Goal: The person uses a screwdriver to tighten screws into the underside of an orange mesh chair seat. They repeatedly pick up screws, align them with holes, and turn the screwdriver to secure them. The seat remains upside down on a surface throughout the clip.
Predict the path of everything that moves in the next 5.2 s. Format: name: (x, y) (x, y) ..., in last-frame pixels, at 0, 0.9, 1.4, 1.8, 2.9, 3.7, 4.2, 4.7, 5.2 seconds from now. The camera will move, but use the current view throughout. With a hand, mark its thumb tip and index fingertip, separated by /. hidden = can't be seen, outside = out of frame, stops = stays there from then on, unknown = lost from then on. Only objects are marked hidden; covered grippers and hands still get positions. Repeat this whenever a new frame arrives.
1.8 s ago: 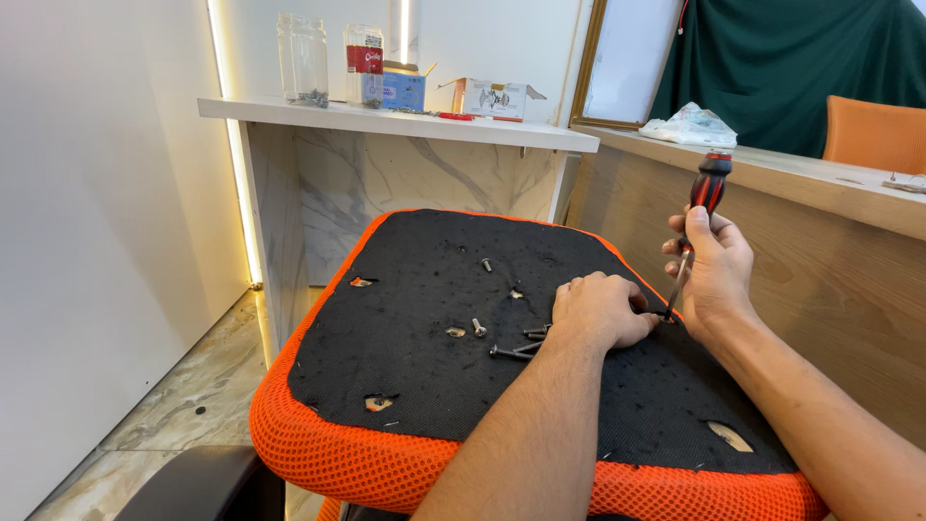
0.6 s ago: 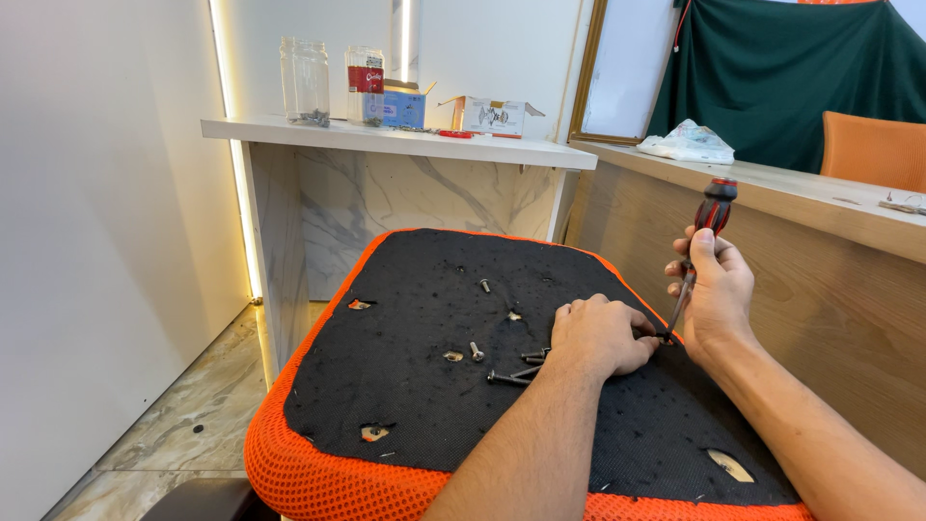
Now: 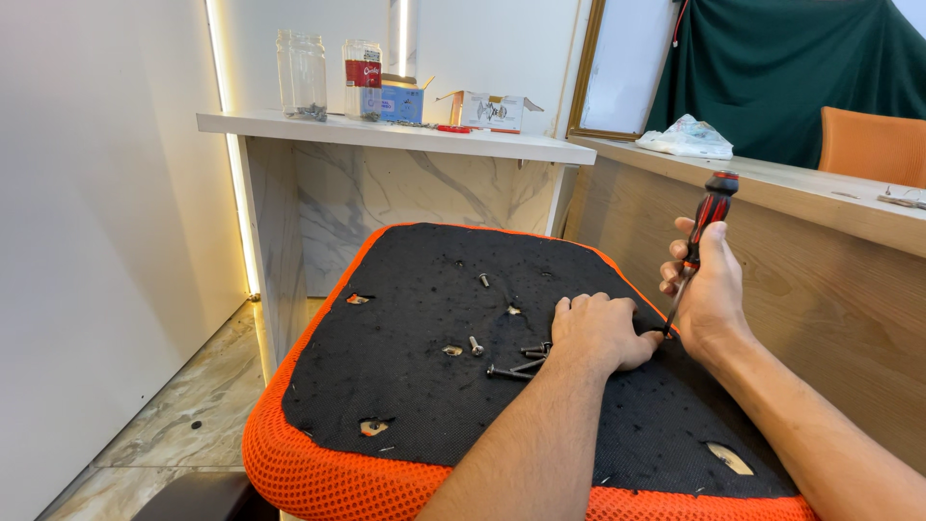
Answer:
right hand: (720, 222)/(680, 225) (711, 222)/(670, 220) (702, 222)/(670, 226) (707, 222)/(682, 222) (694, 221)/(670, 224) (691, 224)/(681, 225) (695, 220)/(677, 226) (704, 220)/(673, 224) (712, 224)/(669, 225)

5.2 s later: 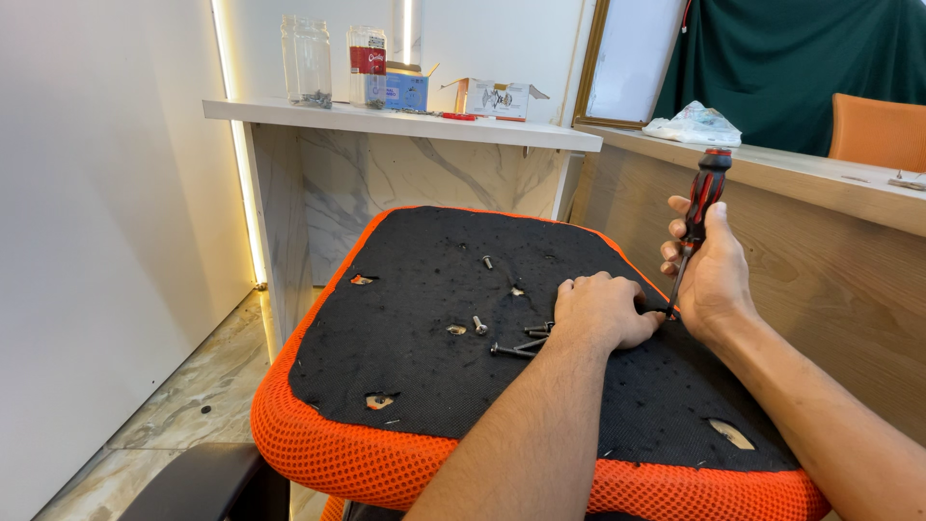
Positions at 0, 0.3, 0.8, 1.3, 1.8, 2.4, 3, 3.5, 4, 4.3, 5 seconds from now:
left hand: (667, 324)/(637, 302) (666, 324)/(636, 302) (666, 325)/(637, 305) (667, 324)/(639, 303) (667, 324)/(639, 304) (667, 325)/(639, 303) (662, 322)/(637, 303) (621, 299)/(624, 267) (617, 296)/(612, 251) (627, 281)/(629, 244) (617, 279)/(611, 226)
right hand: (719, 205)/(675, 207) (704, 200)/(685, 209) (715, 205)/(672, 207) (713, 206)/(676, 203) (708, 205)/(685, 208) (707, 209)/(688, 213) (731, 204)/(687, 205) (721, 201)/(696, 204) (711, 203)/(696, 208) (706, 203)/(690, 208) (722, 203)/(674, 210)

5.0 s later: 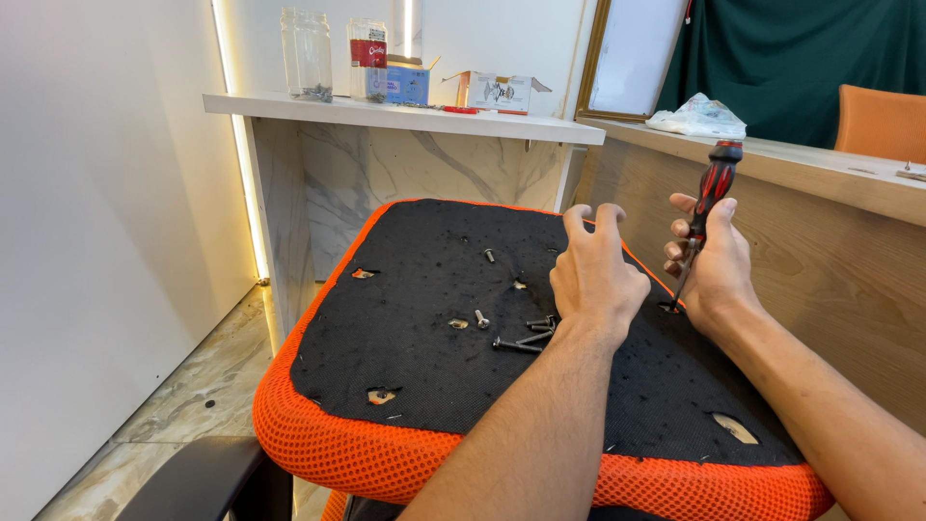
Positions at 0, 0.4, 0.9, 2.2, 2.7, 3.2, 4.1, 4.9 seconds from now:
left hand: (620, 273)/(614, 221) (620, 276)/(635, 224) (636, 287)/(633, 235) (641, 293)/(650, 291) (644, 296)/(650, 293) (644, 296)/(650, 293) (630, 283)/(638, 284) (638, 286)/(646, 285)
right hand: (726, 196)/(677, 204) (742, 200)/(694, 201) (716, 195)/(697, 204) (684, 205)/(689, 205) (705, 198)/(691, 206) (704, 197)/(681, 197) (729, 198)/(691, 192) (724, 200)/(677, 205)

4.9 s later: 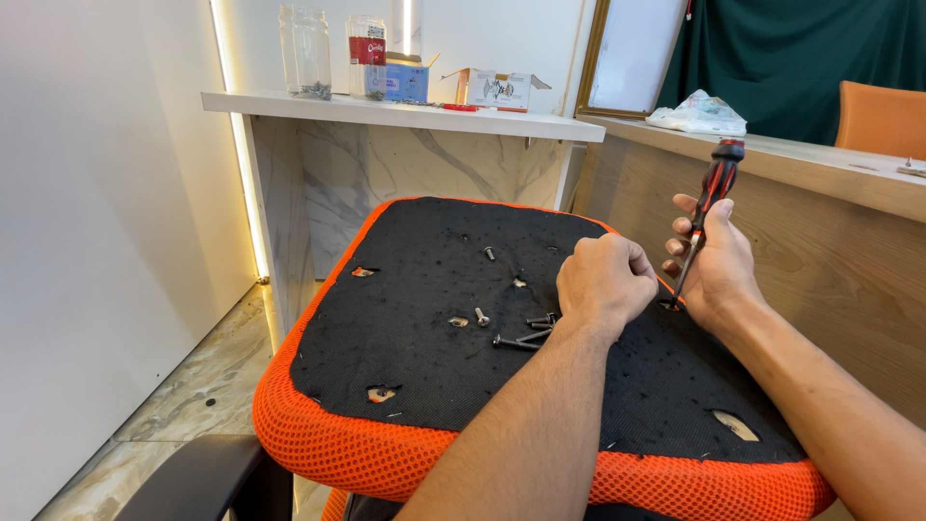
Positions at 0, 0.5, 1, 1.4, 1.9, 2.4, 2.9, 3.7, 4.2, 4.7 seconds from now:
left hand: (639, 283)/(647, 283) (638, 284)/(649, 284) (642, 287)/(649, 286) (644, 289)/(650, 287) (642, 287)/(650, 286) (643, 289)/(650, 288) (643, 290)/(651, 288) (643, 292)/(650, 288) (634, 281)/(641, 284) (660, 318)/(649, 297)
right hand: (725, 198)/(678, 202) (714, 197)/(695, 199) (726, 197)/(692, 204) (711, 198)/(693, 201) (721, 194)/(694, 201) (750, 192)/(696, 192) (736, 198)/(697, 196) (747, 202)/(700, 201) (737, 198)/(696, 199) (746, 196)/(712, 202)

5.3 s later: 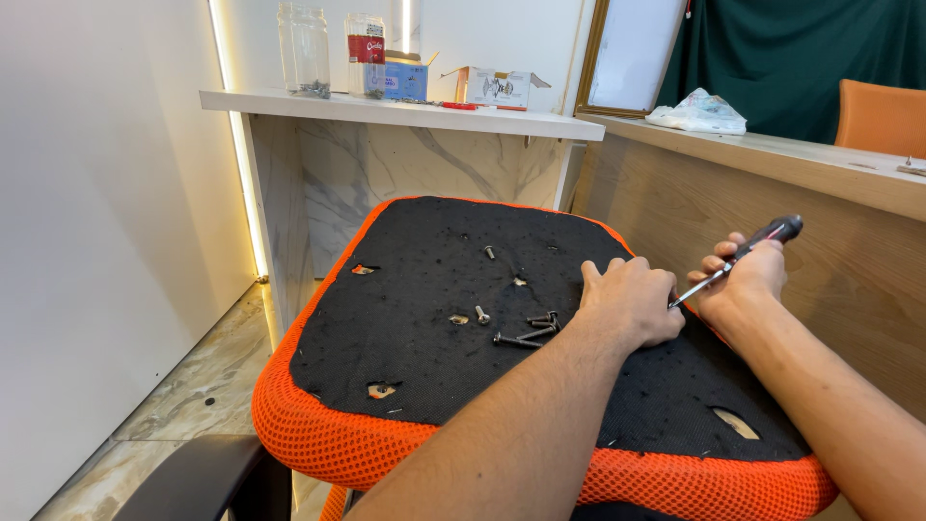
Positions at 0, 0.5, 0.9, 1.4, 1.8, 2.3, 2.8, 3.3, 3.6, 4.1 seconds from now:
red and black screwdriver: (738, 258) (734, 289) (735, 287) (734, 288) (731, 288) (729, 287) (730, 289) (727, 285) (740, 297) (744, 297)
left hand: (670, 321)/(667, 306) (664, 306)/(674, 286) (666, 307)/(671, 296) (673, 314)/(672, 287) (672, 316)/(670, 285) (674, 317)/(670, 286) (686, 328)/(667, 286) (662, 309)/(662, 291) (666, 314)/(666, 291) (670, 300)/(672, 293)
right hand: (778, 241)/(737, 240) (755, 288)/(746, 282) (760, 285)/(749, 282) (767, 281)/(745, 282) (753, 280)/(739, 280) (750, 277)/(734, 278) (758, 278)/(732, 281) (751, 273)/(731, 276) (747, 291)/(746, 286) (752, 290)/(750, 284)

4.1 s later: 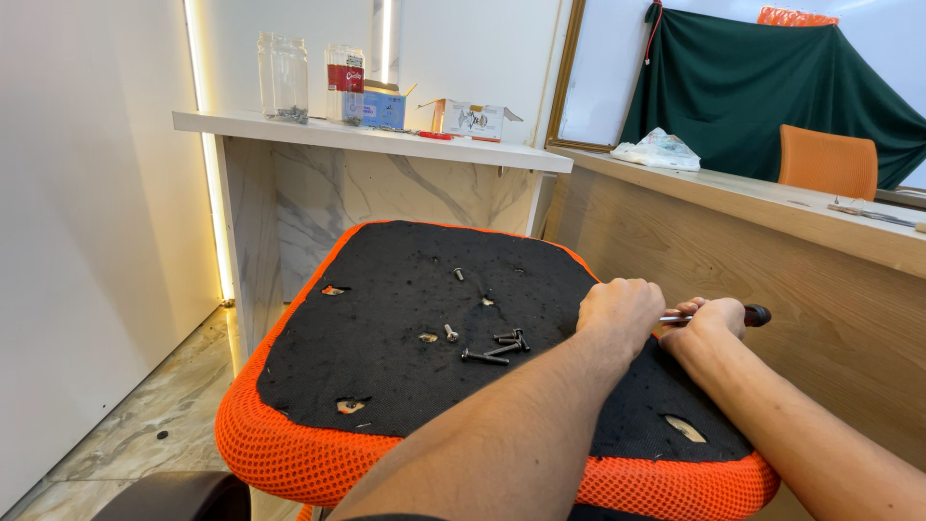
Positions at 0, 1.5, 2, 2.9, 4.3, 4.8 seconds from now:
red and black screwdriver: (703, 318) (692, 307) (689, 297) (669, 291) stops
short black bolt: (522, 342) (522, 342) (522, 342) hidden (539, 346) (546, 347)
left hand: (635, 320)/(637, 314) (521, 303)/(532, 298) (531, 306)/(536, 301) (605, 360)/(600, 335) (526, 355)/(520, 345) (483, 291)/(448, 296)
right hand: (711, 311)/(709, 306) (703, 293)/(692, 293) (710, 271)/(685, 280) (689, 258)/(658, 275) (684, 257)/(650, 271) (684, 255)/(647, 270)

